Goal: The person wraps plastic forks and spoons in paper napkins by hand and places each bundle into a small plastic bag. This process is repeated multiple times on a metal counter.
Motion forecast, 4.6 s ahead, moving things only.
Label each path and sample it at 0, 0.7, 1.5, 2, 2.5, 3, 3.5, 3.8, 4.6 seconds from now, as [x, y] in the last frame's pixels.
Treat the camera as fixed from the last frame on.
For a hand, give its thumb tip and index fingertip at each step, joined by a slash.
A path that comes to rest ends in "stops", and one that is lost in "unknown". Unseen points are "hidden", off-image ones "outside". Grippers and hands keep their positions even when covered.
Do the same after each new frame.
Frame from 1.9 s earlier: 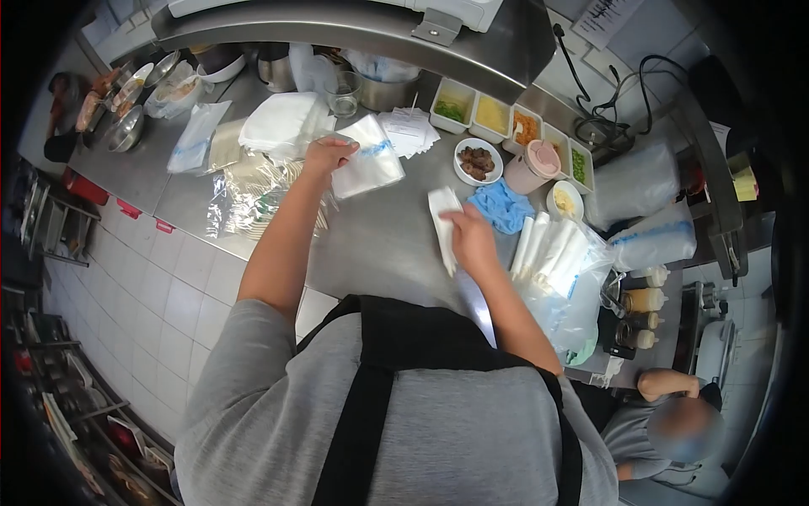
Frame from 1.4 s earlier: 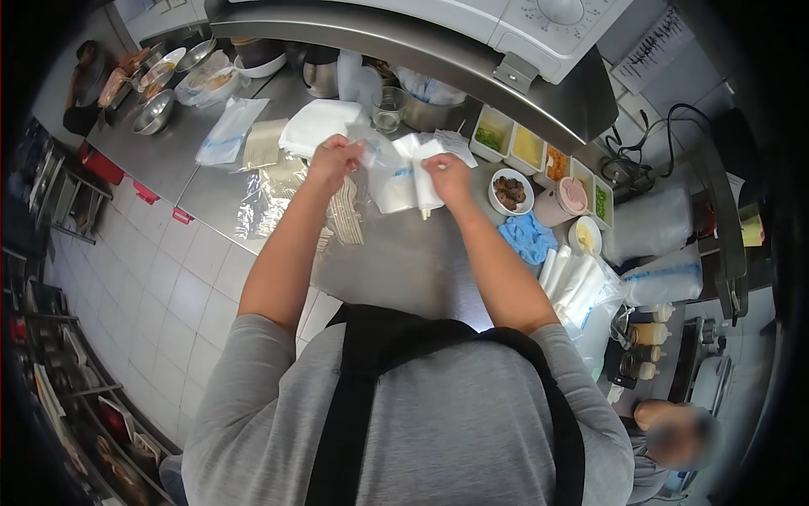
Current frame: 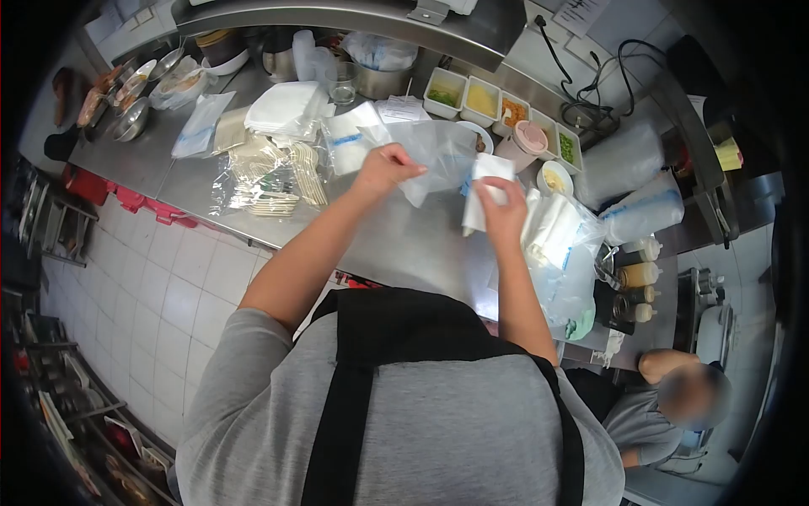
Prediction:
napkin-wrapped cutlery bundle: [487, 194] [449, 212] [465, 226] [423, 179] [447, 178] [475, 213] [471, 241] [453, 250] [409, 248]
clear plastic bag with blue stripe: [437, 159] [429, 165] [434, 194] [422, 169] [459, 180] [486, 225] [473, 241] [455, 247] [423, 245]
clear plastic bag with blue stripe: [407, 139] [384, 164] [374, 170] [399, 130] [413, 130] [453, 156] [445, 137] [438, 123] [438, 123]
left hand: [422, 168]/[409, 168] [447, 188]/[430, 179] [412, 193]/[426, 180] [446, 224]/[464, 194] [460, 256]/[494, 228] [424, 194]/[438, 171] [402, 101]/[389, 86] [432, 188]/[433, 179] [421, 207]/[422, 201]
right hand: [475, 186]/[487, 182] [442, 202]/[449, 199] [464, 226]/[458, 212] [433, 199]/[428, 188] [440, 182]/[448, 165] [471, 220]/[475, 187] [477, 248]/[474, 219] [470, 259]/[458, 251] [428, 256]/[411, 251]

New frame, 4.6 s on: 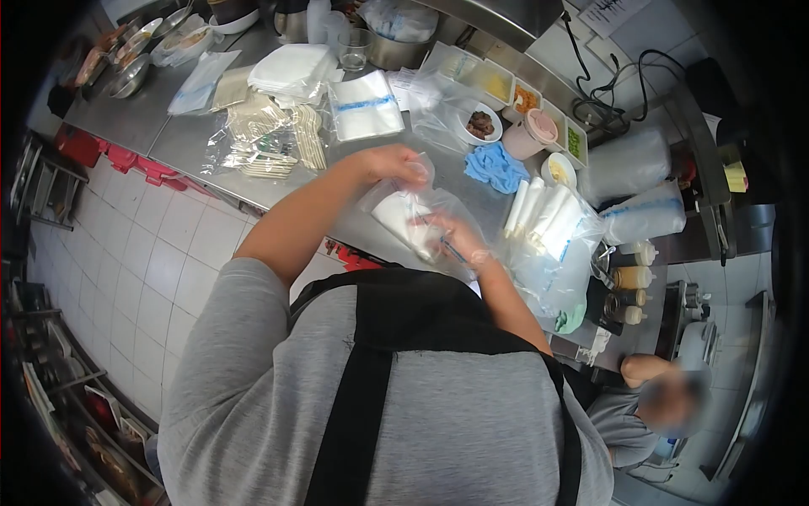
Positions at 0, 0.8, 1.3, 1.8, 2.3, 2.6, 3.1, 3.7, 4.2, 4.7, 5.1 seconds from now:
napkin-wrapped cutlery bundle: [408, 223] [385, 206] [377, 196] [381, 206] [503, 204] [563, 227] [549, 212] [555, 226] stops
clear plastic bag with blue stripe: [423, 220] [408, 211] [408, 210] [405, 209] [510, 211] [557, 248] [543, 237] [554, 248] stops
white paper napkin: hidden hidden hidden hidden hidden hidden hidden [296, 64] [296, 64] [427, 155] [420, 184]
left hand: [426, 180]/[426, 175] [387, 168]/[389, 166] [358, 173]/[355, 166] [357, 191]/[376, 174] [415, 174]/[435, 124] [399, 198]/[416, 155] [383, 180]/[394, 169] [267, 89]/[275, 77] [269, 82]/[273, 74] [414, 204]/[421, 195] [300, 159]/[300, 150]
right hand: [427, 232]/[411, 225] [406, 222]/[393, 221] [477, 257]/[488, 230] [437, 218]/[455, 187] [529, 190]/[529, 179] [585, 229]/[592, 226] [533, 202]/[565, 192] [546, 177]/[562, 162] [439, 216]/[445, 196] [492, 195]/[494, 183] [343, 172]/[343, 166]

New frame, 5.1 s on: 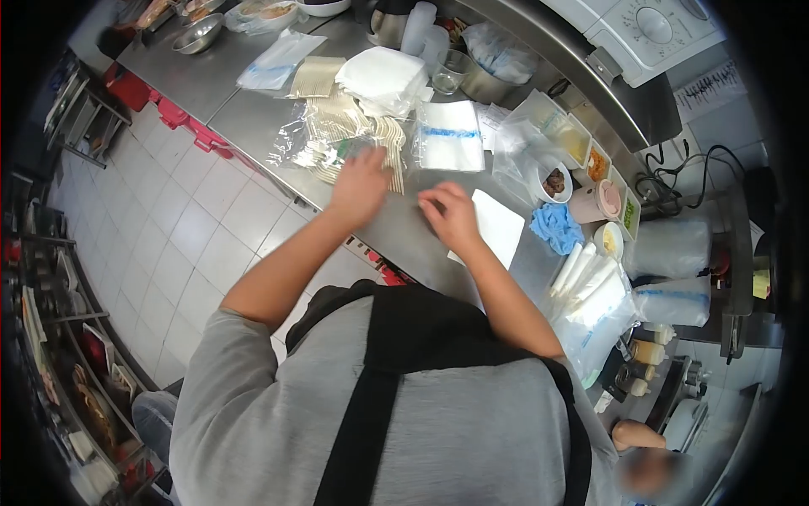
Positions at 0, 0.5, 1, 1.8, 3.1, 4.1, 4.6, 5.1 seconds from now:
clear plastic bag with blue stripe: [530, 151] [530, 151] [530, 151] [530, 151] [530, 151] [530, 151] [534, 154] [533, 221]
white paper napkin: [493, 229] [493, 229] [493, 229] [493, 229] [502, 231] [517, 237] [546, 256] [530, 232]
cream plastic fork: hidden [404, 165] [520, 241] [470, 221] [493, 235] hidden hidden hidden
cream plastic spoon: hidden hidden hidden [463, 227] [489, 235] hidden hidden hidden
left hand: [383, 181]/[385, 171] [368, 179]/[371, 170] [409, 194]/[414, 193] [431, 214]/[453, 197] [471, 244]/[469, 240] [512, 202]/[517, 194] [533, 190]/[548, 185] [521, 267]/[553, 264]
right hand: [424, 205]/[425, 199] [412, 187]/[419, 185] [529, 273]/[531, 266] [478, 250]/[482, 243] [488, 267]/[495, 259] [524, 242]/[533, 218] [548, 260]/[552, 244] [536, 243]/[535, 227]

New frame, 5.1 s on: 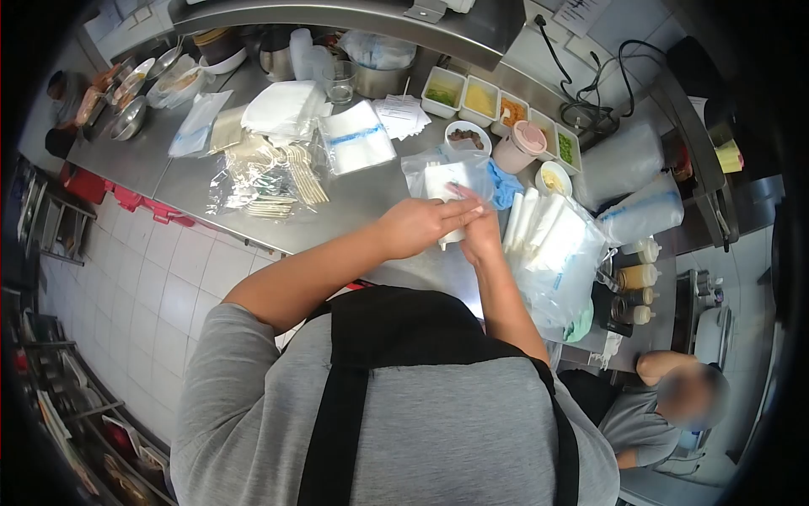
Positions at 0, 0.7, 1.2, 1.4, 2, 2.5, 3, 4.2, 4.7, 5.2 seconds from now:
clear plastic bag with blue stripe: [447, 183] [423, 242] [416, 249] [416, 248] [547, 270] [562, 259] [546, 254] [553, 249] stops
white paper napkin: [446, 195] [403, 237] [383, 255] [384, 250] [539, 258] [552, 236] [555, 229] [549, 226] stops
white paper napkin: hidden hidden hidden hidden hidden hidden hidden [286, 102] [284, 105] [431, 204]
left hand: [440, 228]/[471, 214] [412, 208]/[411, 169] [379, 212]/[378, 209] [375, 235]/[383, 225] [561, 221]/[570, 212] [578, 212]/[592, 204] [479, 201]/[490, 190] [257, 130]/[268, 114] [260, 117]/[260, 115] [422, 243]/[427, 234]
right hand: [452, 202]/[448, 188] [415, 250]/[406, 226] [400, 277]/[382, 253] [396, 287]/[381, 245] [587, 334]/[626, 315] [604, 336]/[631, 322] [533, 219]/[560, 202] [400, 179]/[401, 164] [402, 178]/[404, 163] [489, 186]/[495, 171]

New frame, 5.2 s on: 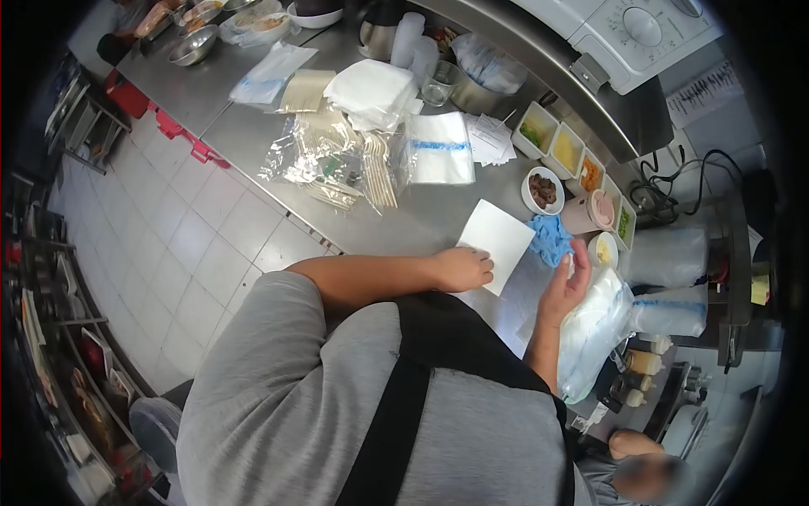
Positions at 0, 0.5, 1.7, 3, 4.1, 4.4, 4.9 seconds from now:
white paper napkin: [496, 244] [484, 228] stops
cream plastic fork: hidden [391, 189] [456, 198] [451, 225] [451, 232] [441, 231] [446, 206]
cream plastic spoon: hidden hidden [424, 225] [433, 239] [426, 241] stops
left hand: [477, 281]/[484, 274] [360, 195]/[357, 188] [448, 266]/[453, 258] [377, 242]/[383, 218] [387, 236]/[399, 229] [377, 241]/[386, 230] [373, 240]/[383, 230]
right hand: [562, 255]/[572, 243] [391, 208]/[397, 190] [480, 218]/[482, 204] [465, 245]/[468, 238] [449, 240]/[460, 239] [455, 230]/[461, 230] [451, 216]/[452, 202]

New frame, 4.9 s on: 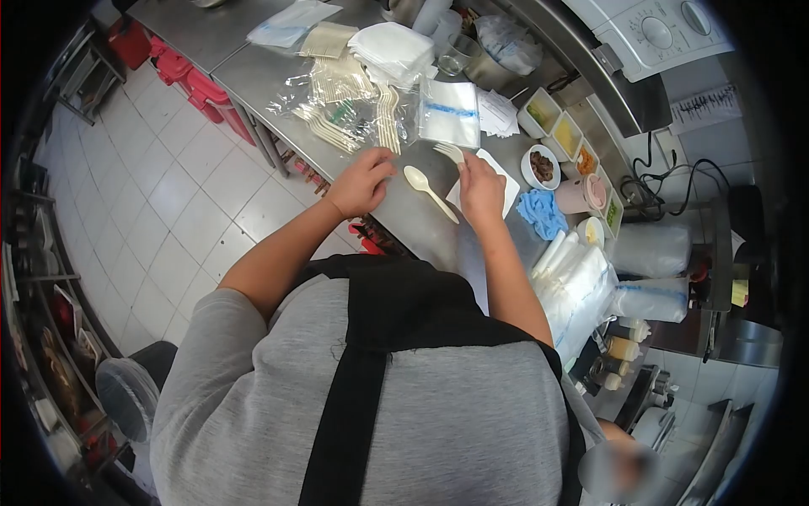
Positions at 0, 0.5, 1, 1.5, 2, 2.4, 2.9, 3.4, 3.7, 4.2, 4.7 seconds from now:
white paper napkin: [488, 187] [488, 187] [488, 187] [488, 187] [488, 187] [488, 187] [487, 194] [482, 206] [477, 202] [476, 202] [525, 266]
cream plastic fork: [456, 159] [422, 184] [443, 195] [452, 213] [419, 222] [474, 206] [485, 182] hidden hidden hidden hidden
cream plastic spoon: [431, 194] [431, 194] [424, 214] [426, 229] [416, 223] [470, 207] [480, 182] hidden hidden hidden hidden
left hand: [380, 184]/[392, 174] [379, 184]/[394, 174] [406, 185]/[417, 177] [394, 229]/[402, 212] [359, 165]/[359, 144] [416, 191]/[431, 180] [466, 209]/[465, 207] [476, 208]/[475, 200] [474, 187]/[471, 175] [472, 181]/[474, 172] [518, 213]/[530, 201]
right hand: [460, 169]/[463, 157] [425, 194]/[432, 182] [446, 211]/[451, 208] [454, 228]/[458, 214] [421, 232]/[427, 222] [480, 219]/[486, 213] [489, 194]/[493, 189] [488, 225]/[492, 218] [489, 205]/[494, 205] [491, 197]/[505, 179] [538, 259]/[555, 234]

